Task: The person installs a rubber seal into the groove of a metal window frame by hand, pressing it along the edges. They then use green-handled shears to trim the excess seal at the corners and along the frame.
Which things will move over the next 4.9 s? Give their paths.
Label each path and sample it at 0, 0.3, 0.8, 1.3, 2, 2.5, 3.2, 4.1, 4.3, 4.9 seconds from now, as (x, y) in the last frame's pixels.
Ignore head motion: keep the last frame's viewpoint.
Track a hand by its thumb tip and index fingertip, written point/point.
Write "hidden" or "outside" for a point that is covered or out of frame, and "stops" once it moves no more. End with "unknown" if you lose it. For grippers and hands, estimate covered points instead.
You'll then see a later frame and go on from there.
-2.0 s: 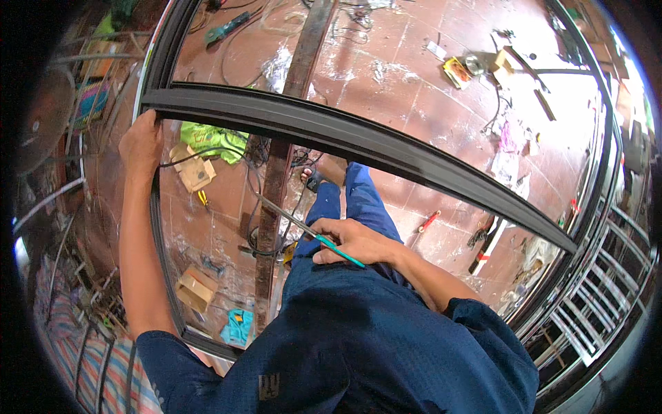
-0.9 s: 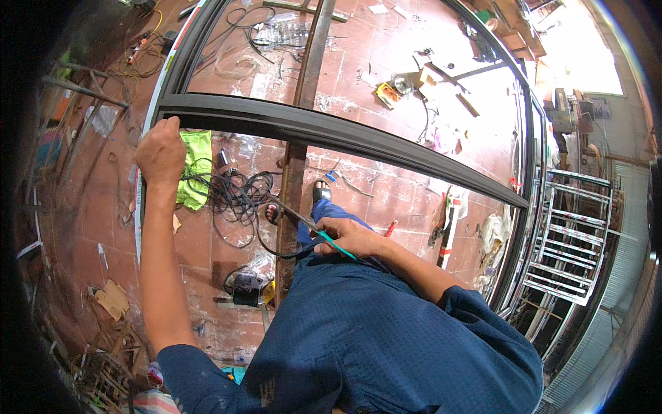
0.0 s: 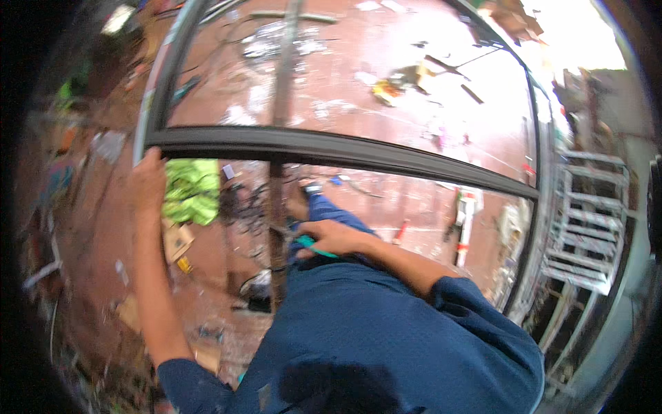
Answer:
green-handled shears: (298, 239) (300, 236) (299, 228) (321, 212) (272, 201) (203, 197) (195, 183) (269, 166) (271, 152) (269, 156)
long black rubber seal strip: (207, 194) (201, 202) (192, 194) (183, 199) (183, 196) (177, 203) (175, 204) (259, 196) (259, 174) (259, 175)
left hand: (160, 159)/(157, 161) (163, 164)/(155, 167) (156, 168)/(152, 173) (151, 174)/(144, 179) (153, 176)/(149, 178) (161, 178)/(158, 180) (159, 179)/(156, 182) (220, 182)/(225, 180) (201, 172)/(209, 175) (181, 170)/(186, 177)
right hand: (301, 257)/(298, 236) (304, 255)/(301, 240) (304, 241)/(303, 241) (330, 204)/(326, 235) (275, 191)/(276, 228) (196, 182)/(206, 222) (187, 173)/(203, 207) (274, 200)/(263, 182) (275, 187)/(268, 171) (270, 185)/(263, 171)

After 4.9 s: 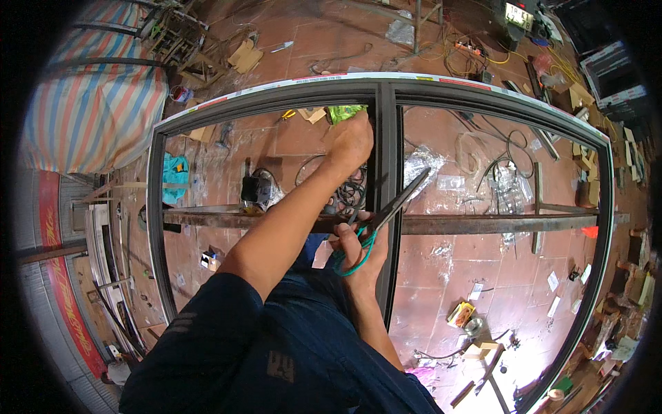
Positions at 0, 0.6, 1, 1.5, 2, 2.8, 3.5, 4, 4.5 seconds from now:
left hand: (366, 123)/(361, 128) (366, 107)/(362, 108) (367, 115)/(363, 117) (371, 114)/(371, 123) (367, 109)/(363, 118) (370, 133)/(364, 142) (367, 116)/(365, 125) (366, 102)/(369, 114) (369, 103)/(366, 111)

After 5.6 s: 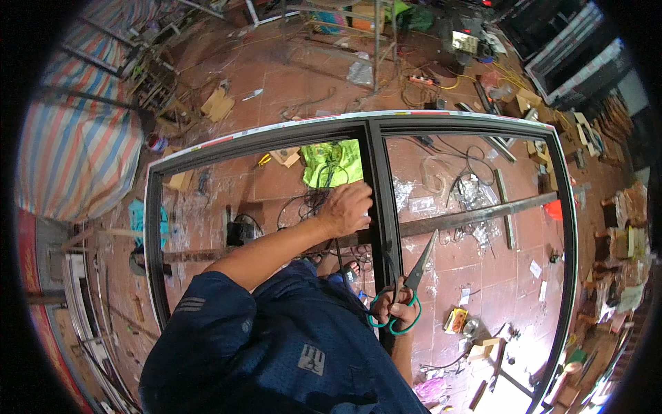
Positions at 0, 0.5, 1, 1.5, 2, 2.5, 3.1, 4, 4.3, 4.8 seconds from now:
green-handled shears: (402, 291) (393, 334) (335, 397) (322, 405) outside (359, 375) (414, 227) (403, 181) (401, 176) (411, 162)
long black rubber seal strip: (350, 288) (349, 304) (323, 356) (321, 379) (324, 392) (341, 343) (276, 238) (263, 229) stops
left hand: (367, 220)/(368, 205) (359, 182)/(364, 164) (365, 202)/(370, 184) (361, 368)/(386, 357) (363, 407)/(379, 411) (331, 375)/(348, 356) (251, 227)/(259, 231) (255, 236)/(253, 243) stops
right hand: (393, 306)/(390, 287) (375, 341)/(388, 325) (336, 395)/(333, 395) (327, 403)/(330, 402) (331, 409)/(333, 406) (331, 374)/(345, 360) (399, 232)/(414, 224) (402, 168)/(394, 195) (393, 164)/(397, 194) (409, 149)/(404, 176)

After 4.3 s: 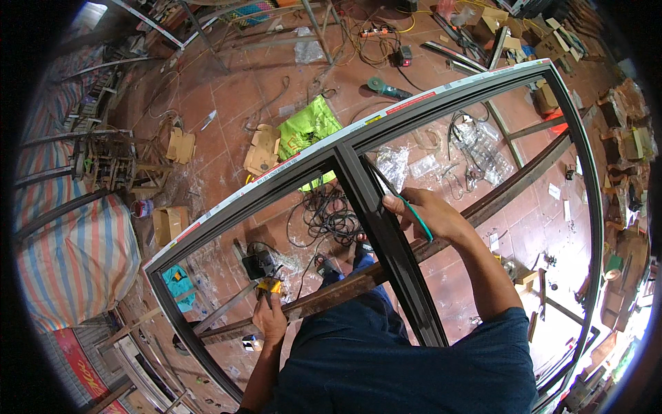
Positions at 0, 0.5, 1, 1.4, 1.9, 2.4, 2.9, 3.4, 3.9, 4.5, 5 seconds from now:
green-handled shears: (400, 200) (408, 186) (410, 184) (384, 251) (297, 281) (269, 293) (270, 289) (271, 289) (273, 292) (322, 268) (412, 209)
long black rubber seal strip: (276, 282) (274, 279) (274, 279) (298, 273) (305, 260) (276, 297) (310, 288) (314, 288) (311, 287) (309, 290) (307, 255)
left hand: (273, 295)/(273, 297) (275, 294)/(273, 293) (274, 294)/(271, 294) (288, 271)/(311, 269) (276, 257)/(294, 271) (255, 285)/(266, 286) (257, 283)/(268, 288) (256, 283)/(268, 287) (257, 281)/(271, 285) (300, 255)/(317, 252) (318, 252)/(341, 251)
right hand: (386, 197)/(401, 214) (401, 177)/(403, 199) (395, 197)/(410, 193) (378, 276)/(380, 270) (382, 227)/(377, 225) (367, 158)/(369, 153) (366, 155)/(367, 150) (403, 141)/(411, 141) (378, 175)/(377, 160) (351, 302)/(335, 262) (449, 228)/(430, 188)

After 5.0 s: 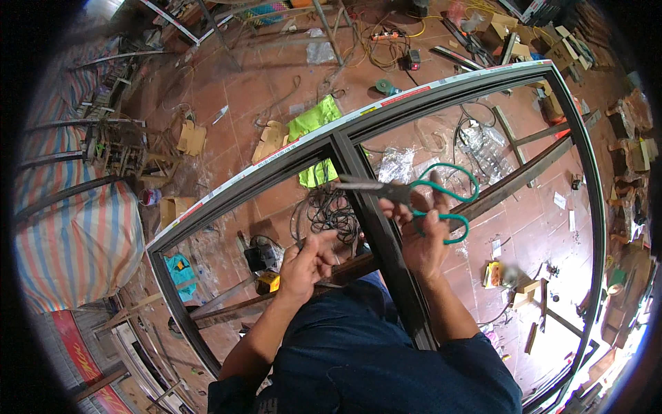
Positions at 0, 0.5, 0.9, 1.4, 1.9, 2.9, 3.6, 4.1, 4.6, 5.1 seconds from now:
green-handled shears: (401, 194) (400, 166) (386, 165) (390, 168) (395, 174) (386, 187) (383, 167) (395, 172) (385, 173) (375, 161)
long black rubber seal strip: (300, 236) (272, 254) (272, 257) (273, 253) stops
left hand: (310, 233)/(333, 236) (278, 260)/(293, 263) (281, 260)/(295, 263) (282, 259)/(297, 262) stops
right hand: (436, 211)/(421, 176) (410, 181)/(416, 150) (386, 183)/(392, 151) (394, 206)/(407, 159) (403, 187)/(406, 162) (393, 206)/(389, 178) (396, 175)/(388, 151) (417, 185)/(410, 161) (403, 182)/(395, 163) (383, 165)/(379, 149)

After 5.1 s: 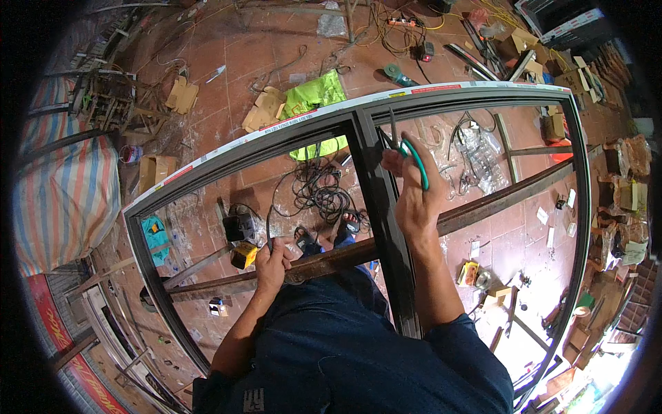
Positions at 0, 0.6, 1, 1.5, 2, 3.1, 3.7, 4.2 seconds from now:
green-handled shears: (398, 149) (408, 156) (405, 152) (402, 147) (403, 146) (376, 156) (379, 163) (383, 175)
long black rubber seal strip: (268, 228) (268, 230) (267, 227) (268, 228) (268, 228) (357, 185) (358, 180) (360, 206)
left hand: (277, 237)/(290, 241) (277, 239)/(291, 243) (277, 237)/(291, 242) (277, 237)/(291, 241) (277, 237)/(291, 242) (374, 187)/(380, 188) (379, 194)/(378, 173) (389, 215)/(386, 193)
right hand: (408, 155)/(403, 136) (423, 164)/(410, 146) (416, 161)/(405, 144) (413, 156)/(401, 140) (416, 152)/(403, 139) (371, 194)/(378, 156) (392, 192)/(392, 151) (388, 163)/(380, 138)

